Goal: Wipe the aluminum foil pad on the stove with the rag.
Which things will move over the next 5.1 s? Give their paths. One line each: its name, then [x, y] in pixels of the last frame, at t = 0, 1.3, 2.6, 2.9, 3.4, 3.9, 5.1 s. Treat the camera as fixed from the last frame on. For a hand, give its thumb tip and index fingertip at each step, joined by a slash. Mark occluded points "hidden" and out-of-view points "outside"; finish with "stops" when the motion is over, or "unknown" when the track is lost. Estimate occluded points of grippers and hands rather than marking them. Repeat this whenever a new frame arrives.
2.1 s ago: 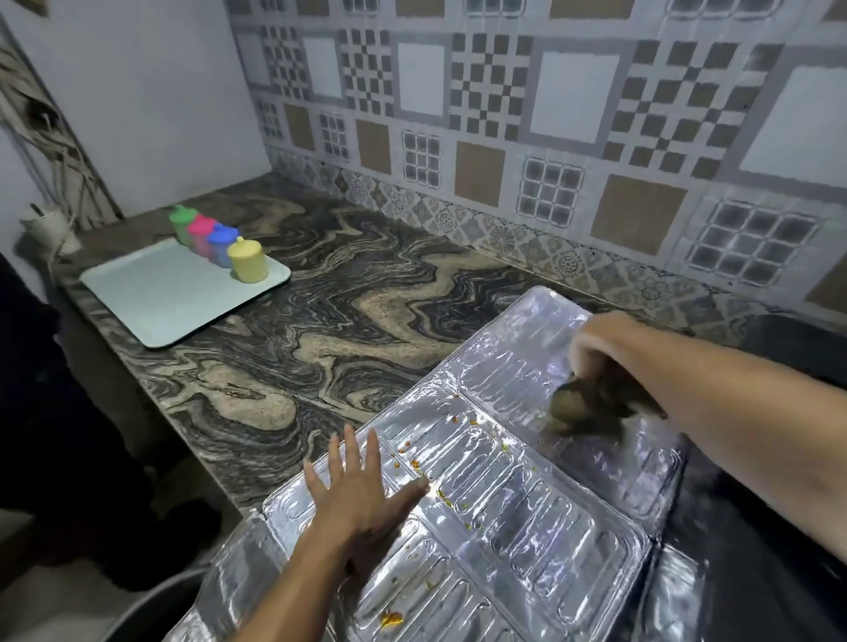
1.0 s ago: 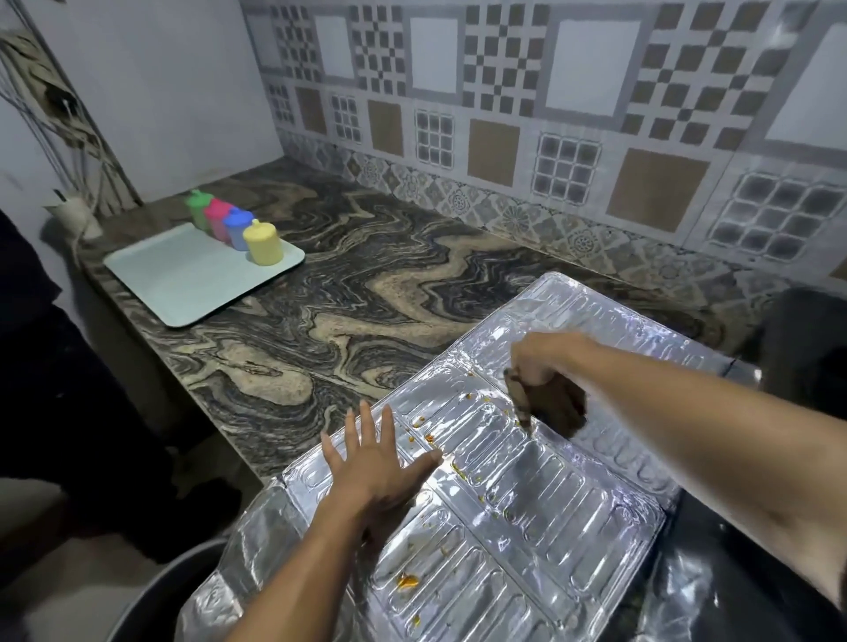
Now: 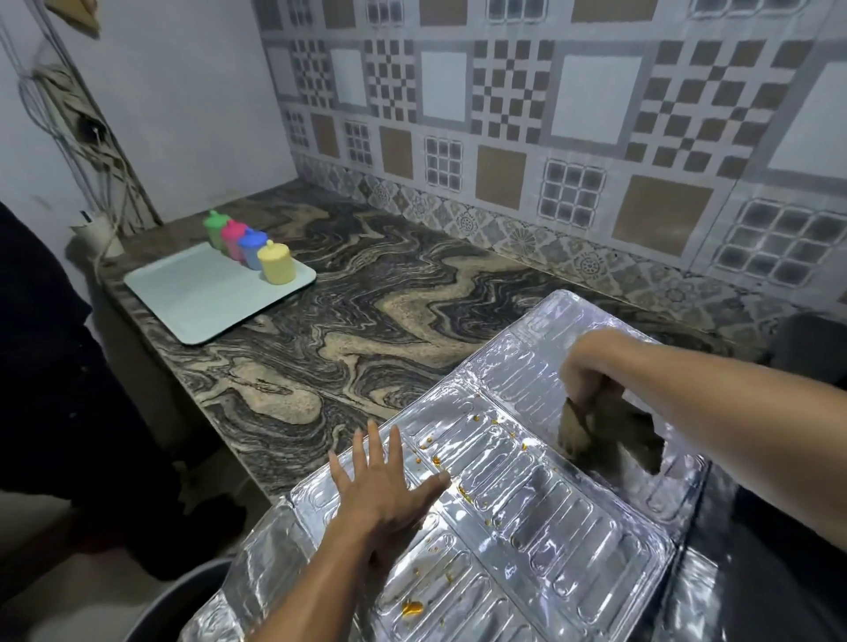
brown rag: [606, 426] [524, 468] [535, 396] [499, 353] [511, 419] [512, 427] [570, 547]
folding aluminum foil pad: [483, 496] [483, 496] [481, 492] [494, 486] [491, 499] [476, 517] [485, 507]
left hand: [448, 473]/[393, 421] [447, 475]/[392, 420] [458, 458]/[402, 408] [471, 450]/[411, 404] [457, 481]/[417, 420] [446, 535]/[410, 471] [463, 551]/[411, 473]
right hand: [592, 403]/[604, 399] [515, 449]/[506, 440] [537, 381]/[522, 388] [518, 325]/[504, 333] [535, 447]/[530, 423] [533, 429]/[546, 441] [569, 512]/[579, 513]

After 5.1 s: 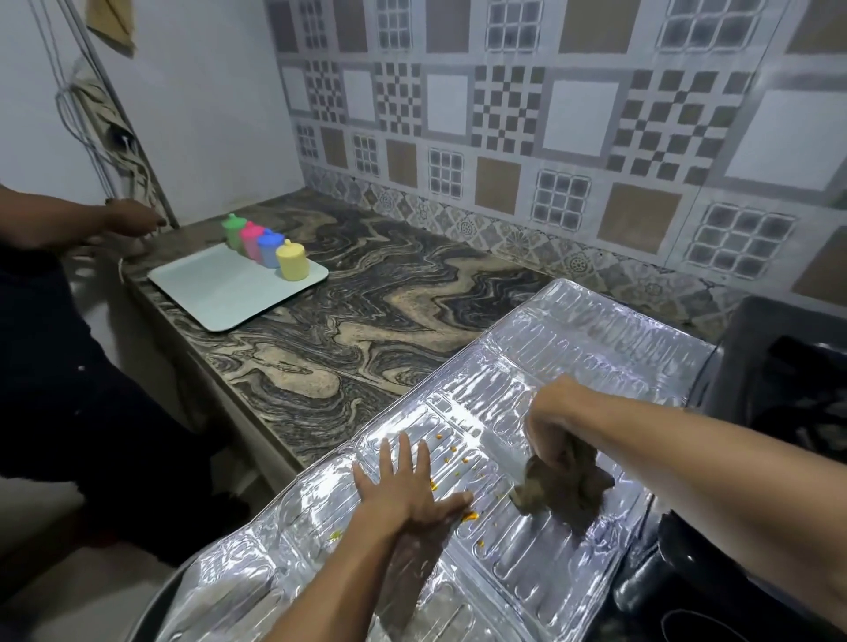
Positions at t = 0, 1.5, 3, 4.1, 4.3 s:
brown rag: [562, 483] [545, 457] [532, 433] [457, 443] [482, 506]
left hand: [471, 497]/[422, 437] [475, 490]/[425, 435] [449, 528]/[415, 462] [464, 539]/[421, 462] [463, 536]/[421, 459]
right hand: [562, 456]/[570, 455] [546, 431]/[547, 433] [530, 443]/[540, 436] [482, 456]/[472, 449] [512, 523]/[500, 505]

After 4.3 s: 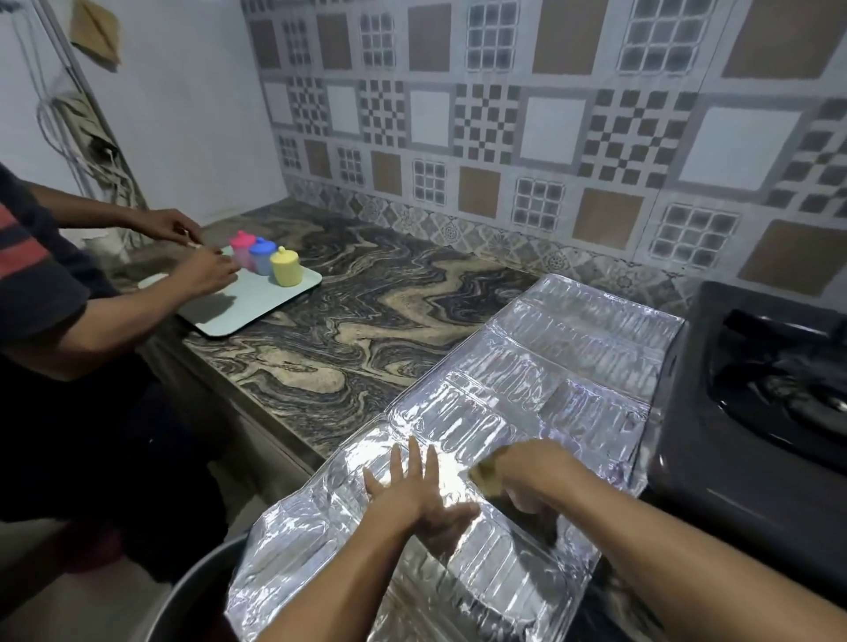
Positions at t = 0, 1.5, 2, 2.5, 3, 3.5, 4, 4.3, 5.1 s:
brown rag: [492, 477] [460, 448] [489, 487] [501, 486] [458, 467] [426, 447] [462, 480] [410, 476] [416, 489]
folding aluminum foil pad: [490, 443] [490, 443] [490, 443] [490, 443] [490, 443] [490, 443] [490, 443] [490, 443] [489, 468]
left hand: [476, 506]/[430, 443] [477, 513]/[429, 449] [434, 483]/[392, 426] [400, 489]/[370, 438] [401, 490]/[370, 439] [399, 491]/[370, 439] [401, 490]/[370, 438] [393, 492]/[369, 441] [300, 497]/[293, 504]
right hand: [521, 488]/[508, 475] [464, 487]/[448, 470] [513, 496]/[482, 486] [517, 468]/[490, 469] [478, 478]/[459, 461] [436, 460]/[417, 450] [487, 451]/[455, 455] [392, 508]/[394, 499] [426, 469]/[409, 458]

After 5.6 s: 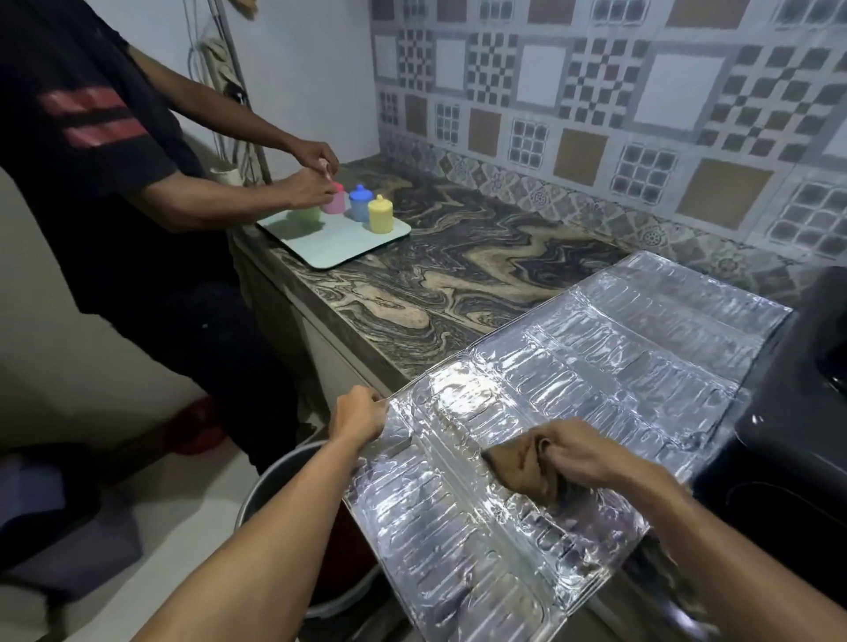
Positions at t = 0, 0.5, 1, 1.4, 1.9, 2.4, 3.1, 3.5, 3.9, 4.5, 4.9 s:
brown rag: [523, 465] [463, 448] [427, 436] [471, 581] [447, 498] [505, 480] [601, 533] [573, 455] [583, 473] [724, 577] outside
folding aluminum foil pad: [556, 404] [558, 411] [546, 420] [548, 420] [554, 425] [549, 427] stops
left hand: [383, 403]/[386, 414] [379, 390]/[384, 397] [376, 391]/[384, 396] [378, 385]/[386, 393] [385, 388]/[386, 395] [396, 391]/[386, 396] [495, 458]/[473, 407] [507, 462]/[471, 407] [510, 465]/[470, 404] [571, 478]/[537, 423] outside
right hand: [540, 446]/[513, 455] [475, 456]/[455, 445] [458, 439]/[428, 411] [496, 567]/[493, 580] [492, 497]/[445, 497] [541, 459]/[499, 450] [631, 500]/[595, 495] [596, 493]/[569, 458] [612, 509]/[583, 467] [764, 562]/[734, 564] outside

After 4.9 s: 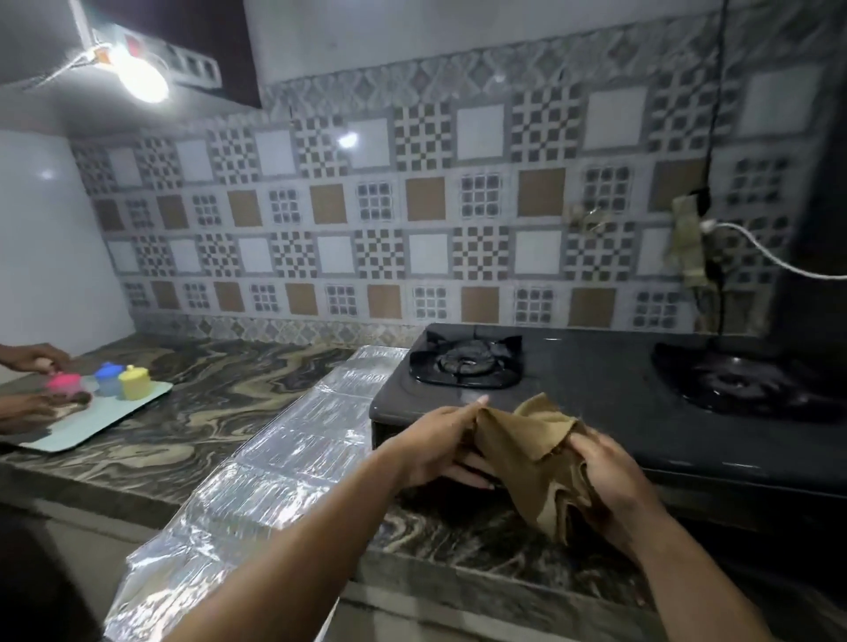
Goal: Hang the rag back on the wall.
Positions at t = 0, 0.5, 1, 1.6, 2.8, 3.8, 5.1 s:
brown rag: [536, 461] [703, 510] [690, 572] [552, 433] [586, 252] [579, 226] hidden
folding aluminum foil pad: [278, 470] [278, 470] [278, 470] [278, 470] hidden hidden [323, 451]
left hand: [494, 402]/[511, 438] [618, 443]/[649, 423] [624, 467]/[631, 485] [516, 391]/[512, 398] [561, 232]/[573, 225] [529, 251]/[529, 238] [202, 502]/[181, 504]
right hand: [559, 429]/[534, 425] [711, 488]/[691, 444] [641, 514]/[653, 499] [571, 400]/[566, 389] [598, 227]/[585, 226] [564, 252]/[559, 256] [313, 402]/[312, 406]

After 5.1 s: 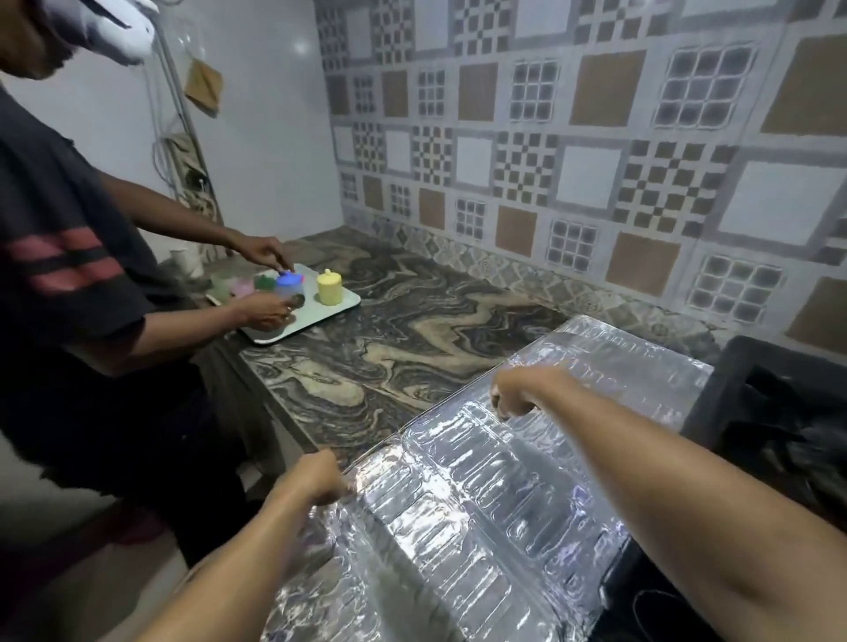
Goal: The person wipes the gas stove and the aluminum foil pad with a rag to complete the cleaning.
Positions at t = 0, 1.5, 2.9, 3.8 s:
folding aluminum foil pad: [503, 483] [376, 398] outside outside
left hand: [351, 487]/[332, 474] [253, 294]/[221, 296] [697, 225]/[686, 235] [737, 255]/[735, 263]
right hand: [507, 410]/[501, 410] [575, 275]/[573, 275] outside outside

